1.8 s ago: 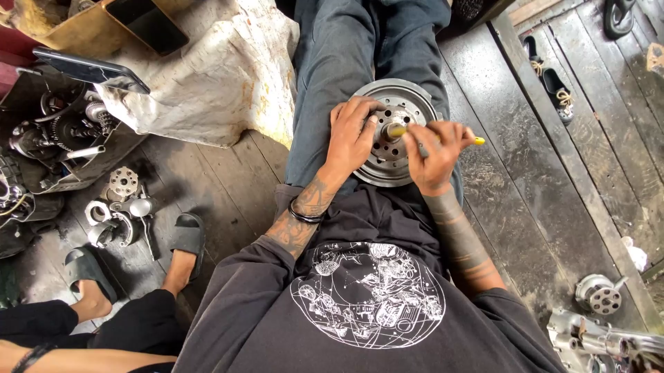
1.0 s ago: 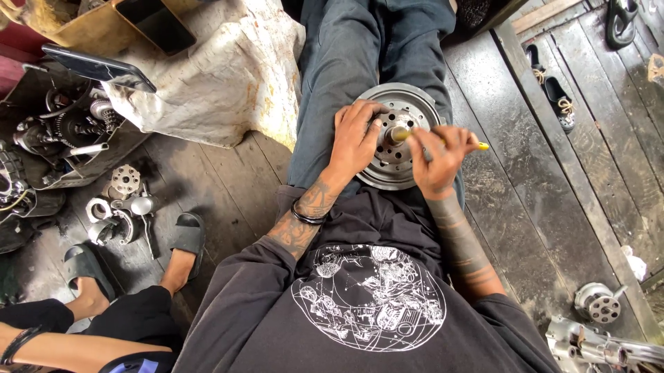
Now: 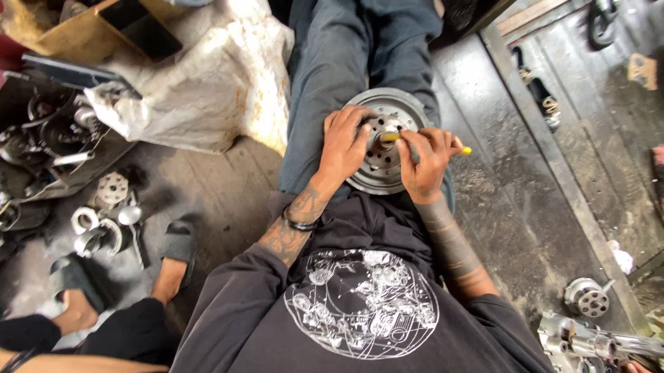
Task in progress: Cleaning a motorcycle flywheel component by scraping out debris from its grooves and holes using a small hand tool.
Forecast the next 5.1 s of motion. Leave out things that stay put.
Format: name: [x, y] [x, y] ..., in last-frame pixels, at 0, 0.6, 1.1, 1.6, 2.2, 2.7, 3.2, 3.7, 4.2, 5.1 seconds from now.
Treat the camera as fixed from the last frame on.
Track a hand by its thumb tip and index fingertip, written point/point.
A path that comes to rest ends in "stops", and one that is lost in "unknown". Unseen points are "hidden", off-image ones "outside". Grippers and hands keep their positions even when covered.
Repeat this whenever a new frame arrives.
right hand: [396, 138]/[401, 132] [402, 133]/[407, 128] [397, 140]/[399, 135] [398, 146]/[398, 142] [400, 146]/[393, 139] [402, 141]/[402, 135] [406, 134]/[407, 127] [399, 140]/[402, 137] [396, 149]/[394, 144] [403, 138]/[403, 133]

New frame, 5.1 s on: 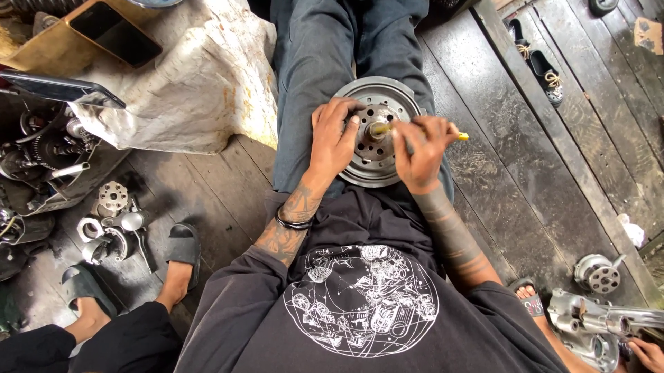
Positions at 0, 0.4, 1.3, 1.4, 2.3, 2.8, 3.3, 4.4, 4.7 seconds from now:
right hand: [394, 128]/[394, 123] [400, 126]/[401, 120] [390, 130]/[404, 127] [387, 132]/[402, 130] [394, 127]/[409, 126] [385, 134]/[403, 132] stops

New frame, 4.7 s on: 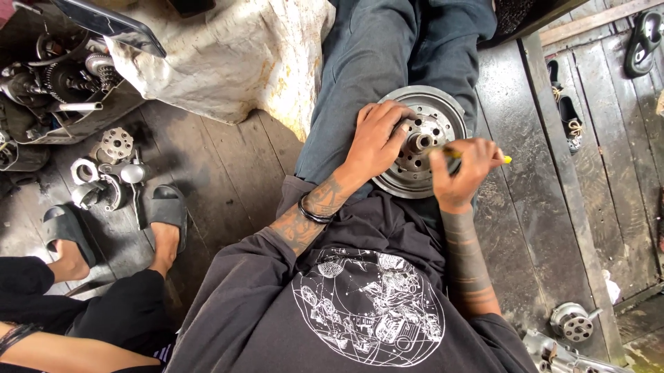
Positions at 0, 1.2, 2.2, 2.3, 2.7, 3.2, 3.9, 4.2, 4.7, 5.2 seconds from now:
yellow-handled scraping tool: [468, 155] [467, 151] [457, 142] [457, 146] [457, 146] [465, 146] [464, 145] [460, 145] [456, 146] [464, 147]
right hand: [428, 146]/[446, 148] [427, 144]/[443, 144] [429, 134]/[439, 137] [418, 140]/[435, 142] [421, 143]/[438, 142] [425, 136]/[442, 140] [437, 133]/[448, 139] [438, 135]/[445, 142] [423, 148]/[435, 144] [424, 139]/[439, 140]

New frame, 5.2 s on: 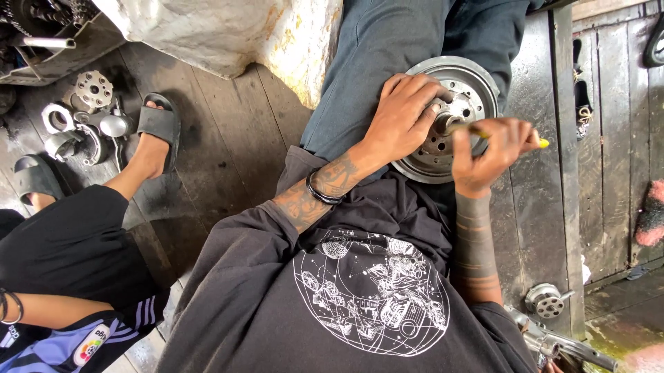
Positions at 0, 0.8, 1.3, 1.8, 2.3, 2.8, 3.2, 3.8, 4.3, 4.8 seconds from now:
right hand: [458, 123]/[471, 125] [467, 125]/[476, 130] [473, 118]/[482, 126] [464, 123]/[472, 128] [456, 133]/[470, 133] [464, 126]/[478, 129] [457, 131]/[469, 130] [465, 132]/[473, 132] [477, 120]/[483, 128] [451, 137]/[472, 134]

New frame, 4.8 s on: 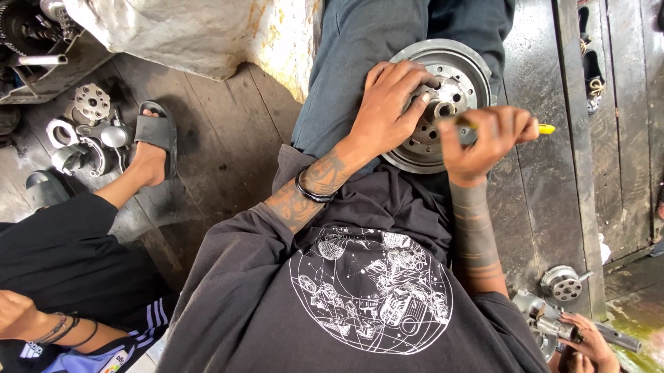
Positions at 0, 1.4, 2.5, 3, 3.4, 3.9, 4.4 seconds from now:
right hand: [440, 125]/[463, 119] [454, 118]/[465, 119] [453, 119]/[466, 118] [461, 109]/[472, 114] [434, 130]/[454, 127] [447, 114]/[467, 115] [460, 107]/[478, 108]

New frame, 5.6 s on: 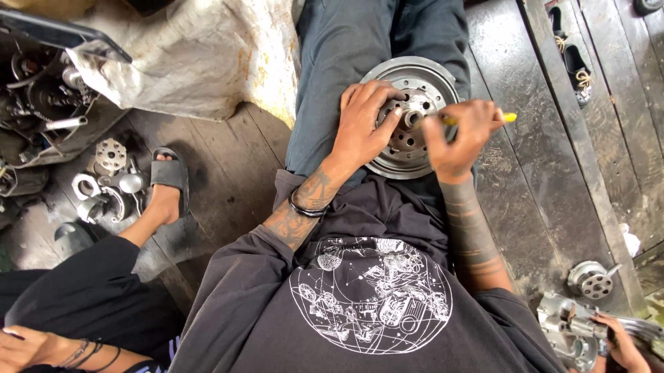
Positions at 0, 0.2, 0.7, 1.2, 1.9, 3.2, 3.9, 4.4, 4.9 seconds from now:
right hand: [426, 114]/[441, 114] [429, 111]/[444, 110] [418, 121]/[443, 106] [416, 122]/[434, 116] [424, 110]/[439, 112] [420, 117]/[439, 113] [407, 134]/[432, 122] [420, 119]/[443, 114] [405, 128]/[433, 119]

